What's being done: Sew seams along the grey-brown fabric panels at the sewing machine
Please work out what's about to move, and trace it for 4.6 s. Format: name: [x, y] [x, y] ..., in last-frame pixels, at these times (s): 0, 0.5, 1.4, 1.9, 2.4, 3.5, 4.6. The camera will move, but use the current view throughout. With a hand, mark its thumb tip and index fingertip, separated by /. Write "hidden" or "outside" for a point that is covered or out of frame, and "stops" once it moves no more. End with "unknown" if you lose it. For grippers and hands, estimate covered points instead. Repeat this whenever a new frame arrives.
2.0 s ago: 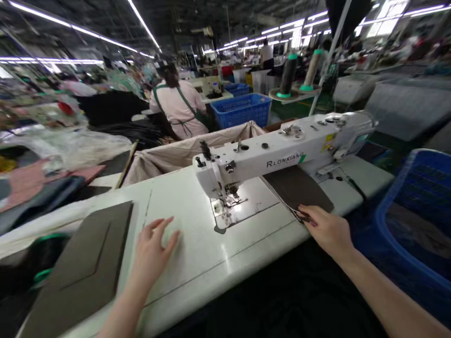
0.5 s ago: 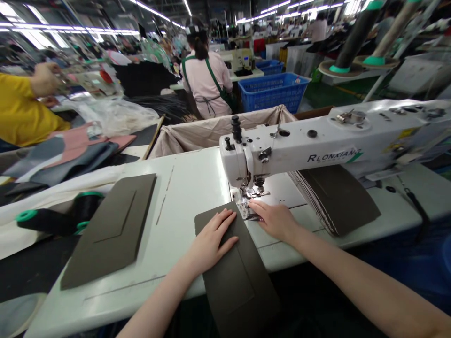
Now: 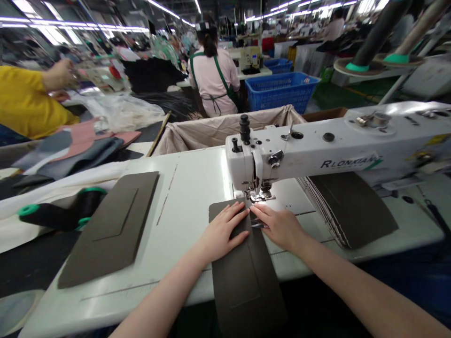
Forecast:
grey-brown fabric panel: [242, 265] [240, 261] [238, 248] [235, 228] [230, 203] [222, 176] [221, 175]
left hand: [246, 233]/[251, 211] [245, 233]/[250, 211] [242, 229]/[249, 216] [241, 228]/[248, 216] [240, 227]/[248, 216] [240, 221]/[241, 201] [239, 220]/[238, 197]

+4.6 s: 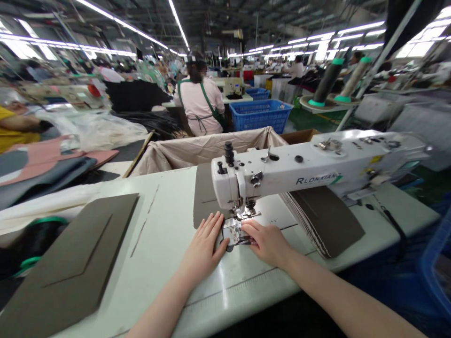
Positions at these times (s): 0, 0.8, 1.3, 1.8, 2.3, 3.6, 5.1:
grey-brown fabric panel: [208, 195] [170, 282] [195, 331] [202, 328] [204, 325] [75, 259] [76, 262]
grey-brown fabric panel: [328, 218] [328, 218] [328, 218] [328, 218] [328, 218] [328, 213] [223, 297]
metal thread snips: [246, 240] [247, 238] [299, 283] [285, 314] [294, 306] [345, 264] [246, 242]
left hand: [227, 240]/[226, 216] [167, 287]/[175, 261] [226, 316]/[228, 289] [268, 317]/[269, 317] [216, 307]/[223, 285] [126, 239]/[106, 225] [222, 267]/[229, 247]
right hand: [253, 243]/[242, 230] [255, 242]/[244, 233] [291, 286]/[295, 293] [288, 331]/[295, 335] [289, 318]/[293, 323] [332, 255]/[339, 226] [250, 246]/[240, 228]

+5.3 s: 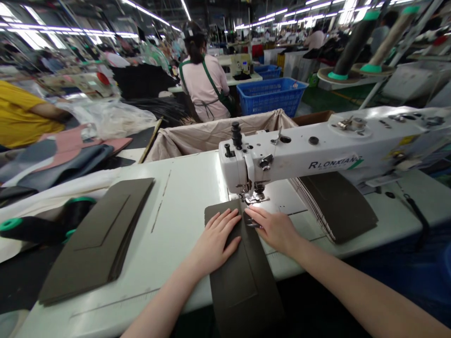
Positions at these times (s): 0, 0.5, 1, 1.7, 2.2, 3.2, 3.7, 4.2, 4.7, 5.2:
grey-brown fabric panel: [240, 265] [238, 262] [238, 262] [237, 260] [234, 244] [223, 202] [217, 186] [215, 181] stops
left hand: [238, 237]/[243, 218] [238, 240]/[243, 219] [238, 242]/[243, 219] [236, 239]/[243, 220] [236, 237]/[242, 219] [236, 237]/[242, 220] [236, 235]/[240, 216] [238, 233]/[237, 209] unknown

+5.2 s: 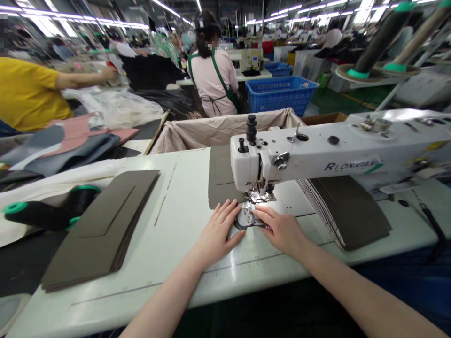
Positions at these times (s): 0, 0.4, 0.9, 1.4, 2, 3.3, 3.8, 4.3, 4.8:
grey-brown fabric panel: [223, 177] [223, 179] [193, 229] [223, 274] [227, 275] stops
metal thread snips: [259, 223] [260, 222] [309, 256] [325, 285] [307, 287] [308, 282] stops
left hand: [243, 232]/[244, 207] [244, 227]/[239, 202] [181, 253]/[185, 230] [235, 284]/[240, 269] [294, 290]/[295, 284] [298, 290]/[294, 303] [297, 289]/[292, 303] [299, 281]/[300, 277] [298, 278]/[300, 279]
right hand: [265, 227]/[253, 212] [265, 226]/[255, 212] [313, 263]/[308, 235] [325, 295]/[321, 296] [312, 301]/[315, 305] [316, 294]/[318, 299] [312, 291]/[315, 297] [315, 293]/[314, 296] [314, 292]/[311, 292]

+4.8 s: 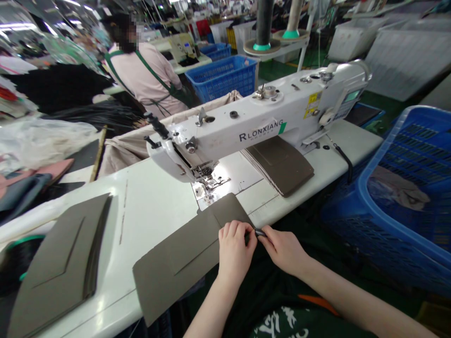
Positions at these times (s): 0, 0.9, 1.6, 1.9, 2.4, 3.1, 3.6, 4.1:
grey-brown fabric panel: [191, 253] [166, 257] [64, 258] [57, 270] stops
grey-brown fabric panel: [282, 164] [282, 164] [280, 166] [278, 169] [216, 265] [207, 246] [207, 243] [208, 242]
metal thread snips: [260, 233] [259, 238] [284, 203] [280, 206] [220, 271] [216, 207] stops
left hand: [250, 233]/[251, 234] [138, 265]/[130, 269] [99, 248]/[68, 237] [136, 236]/[122, 217] [221, 249]/[220, 226] [205, 221]/[207, 203] stops
right hand: [263, 238]/[263, 240] [258, 241]/[251, 222] [276, 200]/[278, 176] [286, 209]/[273, 197] [214, 283]/[209, 274] [218, 207]/[208, 196] stops

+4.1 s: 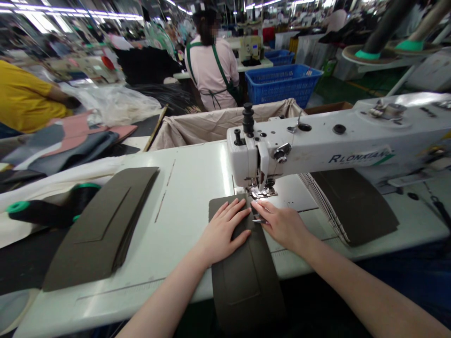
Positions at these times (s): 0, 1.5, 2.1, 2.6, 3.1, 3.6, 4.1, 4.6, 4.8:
grey-brown fabric panel: [244, 259] [235, 222] [228, 193] [223, 179] [222, 173] [222, 173] [221, 173] [217, 182] [201, 225]
left hand: [249, 231]/[252, 210] [246, 231]/[252, 215] [245, 230]/[251, 214] [244, 226]/[248, 207] [245, 224]/[244, 200] unknown

